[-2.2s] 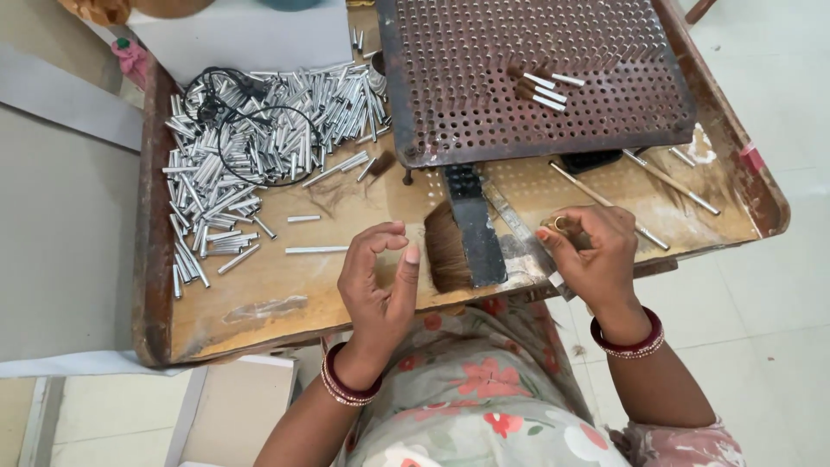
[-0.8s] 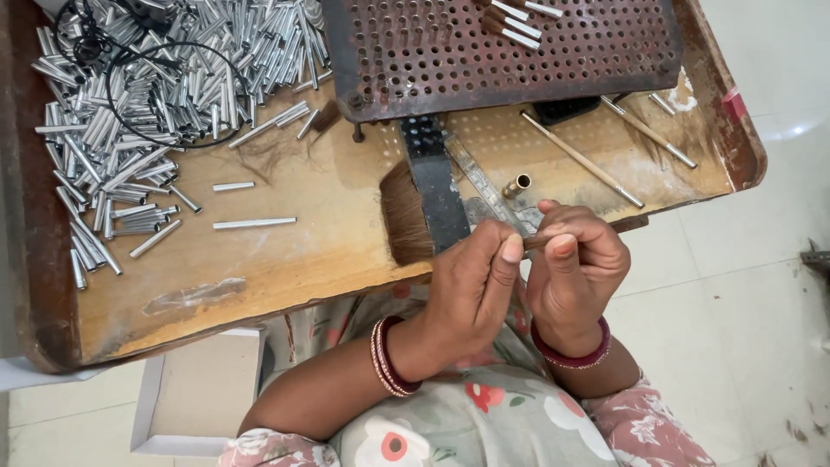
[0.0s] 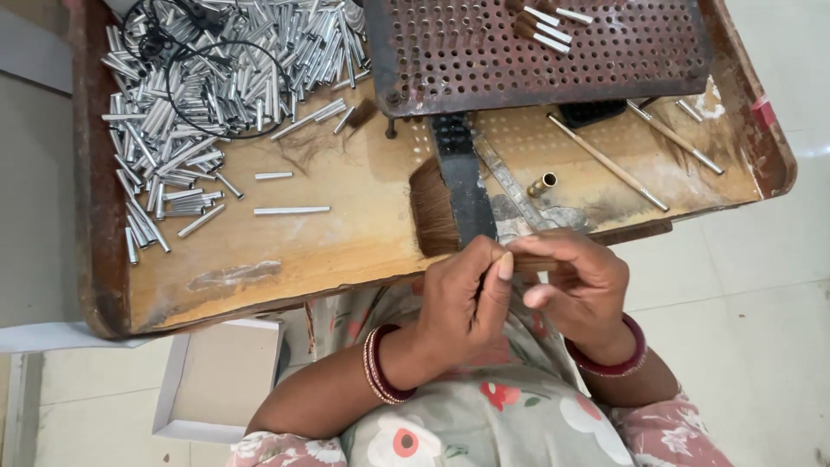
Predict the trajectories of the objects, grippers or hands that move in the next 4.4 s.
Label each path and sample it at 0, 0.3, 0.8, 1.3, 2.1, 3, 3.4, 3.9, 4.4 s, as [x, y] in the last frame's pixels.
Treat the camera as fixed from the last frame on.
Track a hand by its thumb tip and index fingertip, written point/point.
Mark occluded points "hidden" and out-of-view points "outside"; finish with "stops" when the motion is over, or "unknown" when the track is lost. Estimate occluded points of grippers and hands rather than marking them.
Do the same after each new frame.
short silver ferrule: [274, 175] [274, 175] [385, 227] [513, 286] [513, 278] [506, 285] [493, 273] [433, 234] [447, 245]
wooden rod with metal tips: [607, 162] [607, 162] [607, 162] [607, 162] [607, 162] [607, 162] [607, 162] [539, 267] [534, 255]
small tuft of brown bristles: [532, 262] [514, 259] [539, 239] [525, 266] hidden hidden hidden hidden [431, 236]
left hand: [507, 258]/[505, 269] [505, 265]/[501, 277] [273, 184]/[270, 171] [506, 286]/[511, 280] [490, 286]/[496, 271] [504, 294]/[498, 280] [490, 281]/[492, 263] [440, 242]/[443, 232] [455, 252]/[452, 251]
right hand: [523, 290]/[531, 238] [514, 264]/[524, 257] [548, 238]/[555, 234] [540, 262]/[539, 252] [536, 283]/[542, 270] [546, 369]/[547, 253] [541, 267]/[545, 248] [554, 266]/[569, 261] [547, 251]/[560, 244]

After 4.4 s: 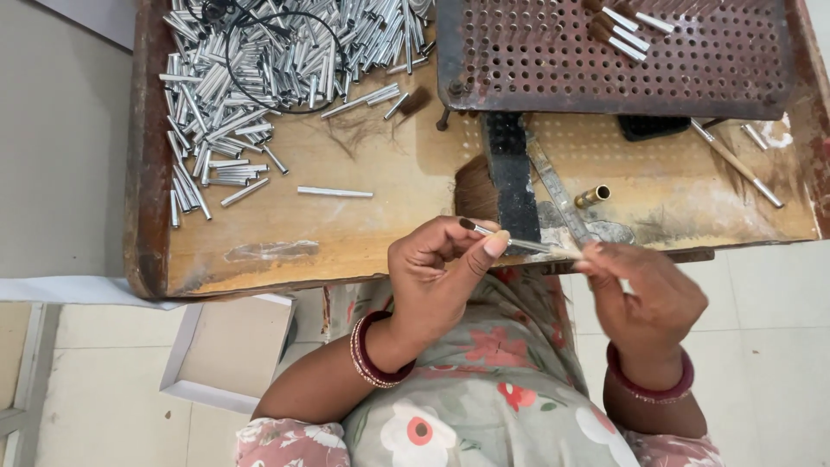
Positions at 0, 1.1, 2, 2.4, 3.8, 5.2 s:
short silver ferrule: [490, 233] [537, 300] [619, 279] [608, 292] hidden [566, 36]
wooden rod with metal tips: [571, 254] [670, 172] stops
small tuft of brown bristles: [467, 224] hidden [612, 255] [602, 269] hidden hidden
left hand: [491, 242]/[487, 241] [521, 270]/[524, 279] [565, 335]/[561, 307] [558, 327]/[550, 297] [428, 234]/[393, 192] [543, 266]/[534, 277]
right hand: [582, 252]/[597, 246] [539, 308]/[551, 295] [620, 285]/[629, 279] [621, 299]/[618, 290] [481, 247]/[482, 232] [542, 278]/[553, 261]

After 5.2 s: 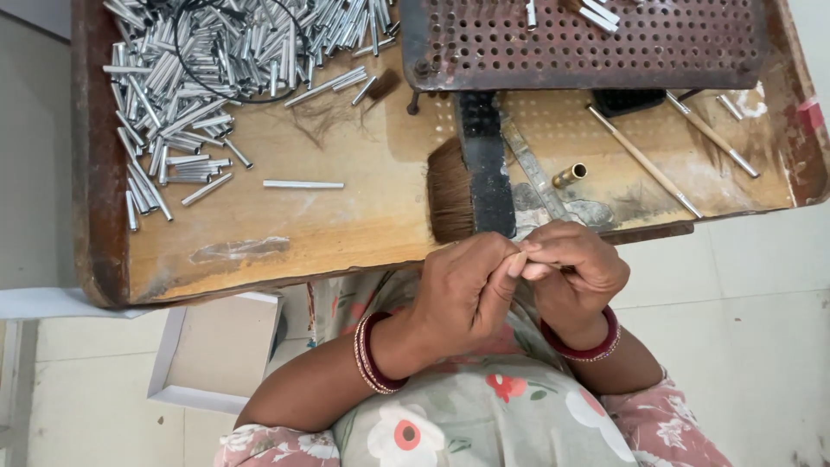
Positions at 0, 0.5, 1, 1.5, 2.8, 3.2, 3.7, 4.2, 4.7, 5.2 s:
small tuft of brown bristles: [527, 256] [594, 188] [596, 183] [599, 177] [588, 171] [585, 173] [586, 239] [562, 244] [598, 228] [574, 231]
left hand: [520, 255]/[512, 266] [573, 202]/[602, 121] [569, 205]/[611, 133] [524, 187]/[514, 149] [421, 187]/[406, 179] [452, 190]/[436, 180] [564, 232]/[566, 236] [562, 244]/[556, 259] [255, 135]/[258, 119] [389, 177]/[398, 157]
right hand: [521, 266]/[531, 249] [612, 178]/[609, 180] [603, 190]/[604, 182] [584, 196]/[632, 150] [563, 186]/[589, 172] [583, 170]/[595, 167] [622, 245]/[608, 237] [555, 260]/[570, 241] [612, 231]/[615, 223] [593, 240]/[595, 231]

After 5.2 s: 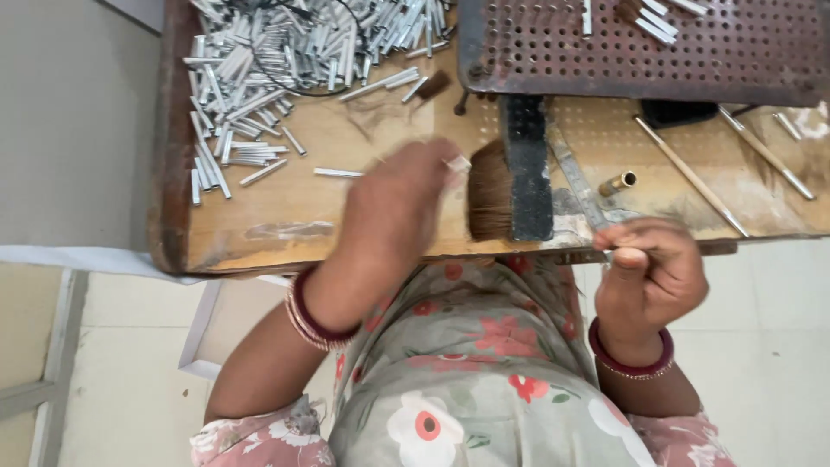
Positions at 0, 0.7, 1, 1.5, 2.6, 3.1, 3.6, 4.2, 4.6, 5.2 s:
short silver ferrule: [458, 165] [586, 276] [580, 274] [572, 276] [688, 153] [661, 172] [681, 165] [549, 226] [490, 200] [496, 216]
wooden rod with metal tips: [691, 176] [691, 176] [691, 176] [691, 176] [691, 176] [691, 176] [691, 176] [691, 176] [604, 258] [577, 249]
small tuft of brown bristles: [610, 244] [604, 259] [601, 266] [596, 279] hidden hidden hidden hidden hidden [475, 202]
left hand: [430, 176]/[440, 157] [565, 280]/[580, 262] [556, 280]/[574, 261] [565, 281]/[565, 267] unknown
right hand: [630, 254]/[631, 246] [616, 285]/[612, 274] [580, 283]/[598, 270] [574, 294]/[593, 259] [722, 162]/[702, 163] [687, 175]/[675, 176] [697, 179]/[687, 174] [656, 202]/[685, 186] [619, 259]/[636, 250] [602, 249]/[617, 245]

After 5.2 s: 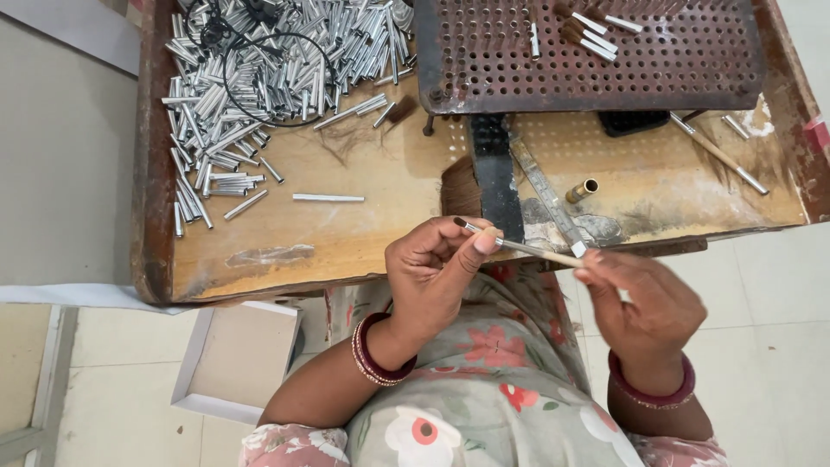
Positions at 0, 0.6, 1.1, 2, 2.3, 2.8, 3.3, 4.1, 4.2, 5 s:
short silver ferrule: [481, 233] [541, 285] [539, 297] [614, 287] [608, 287] [612, 278] hidden hidden hidden [612, 36]
wooden rod with metal tips: [563, 259] [661, 164] stops
small tuft of brown bristles: [460, 222] hidden hidden [605, 261] [600, 266] [600, 257] hidden hidden hidden hidden
small tuft of brown bristles: hidden hidden hidden hidden hidden hidden hidden [458, 232] [459, 231] [513, 247]
left hand: [483, 238]/[485, 234] [544, 291]/[540, 274] [516, 270]/[519, 273] [567, 318]/[561, 285] [558, 323]/[550, 292] [560, 323]/[547, 295] [468, 258]/[450, 183] [441, 250]/[436, 211] [448, 253]/[447, 215] [509, 254]/[498, 249]
right hand: [588, 257]/[602, 253] [542, 295]/[553, 276] [541, 308]/[550, 291] [608, 294]/[622, 287] [620, 293]/[618, 284] [623, 278]/[628, 272] [576, 178]/[585, 168] [469, 228]/[481, 229] [470, 229]/[481, 228] [537, 256]/[558, 253]

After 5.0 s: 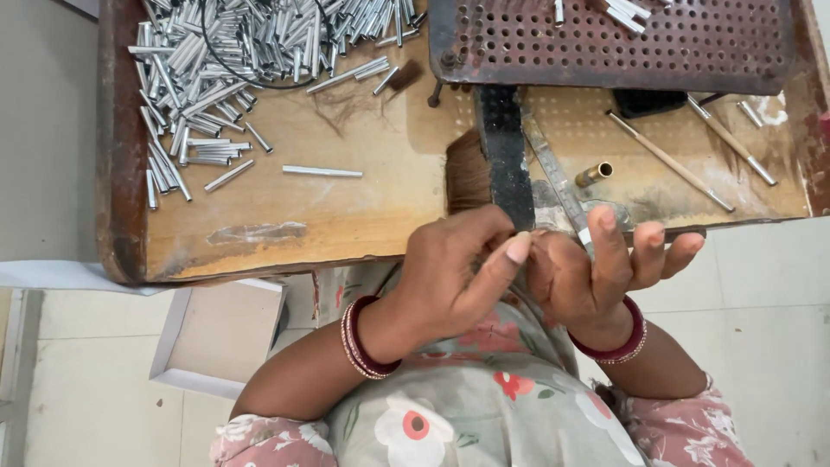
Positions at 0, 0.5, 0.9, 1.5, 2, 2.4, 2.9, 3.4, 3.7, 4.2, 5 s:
small tuft of brown bristles: [516, 237] [559, 251] [608, 168] [605, 173] [603, 176] [602, 175] [608, 180] [598, 172] [598, 172] [609, 221] [629, 234]
left hand: [516, 246]/[503, 240] [532, 254]/[528, 264] [598, 253]/[610, 180] [580, 198]/[624, 122] [533, 213]/[521, 150] [450, 182]/[437, 182] [442, 178]/[433, 175] [448, 181]/[439, 177] [450, 182]/[440, 177] [564, 222]/[560, 188] [537, 226]/[533, 238]
right hand: [541, 247]/[561, 245] [580, 258]/[581, 243] [626, 170]/[625, 168] [608, 189]/[616, 165] [575, 216]/[623, 152] [572, 183]/[602, 175] [578, 183]/[602, 177] [573, 184]/[597, 179] [598, 165]/[608, 163] [653, 220]/[636, 216] [634, 236]/[641, 232]

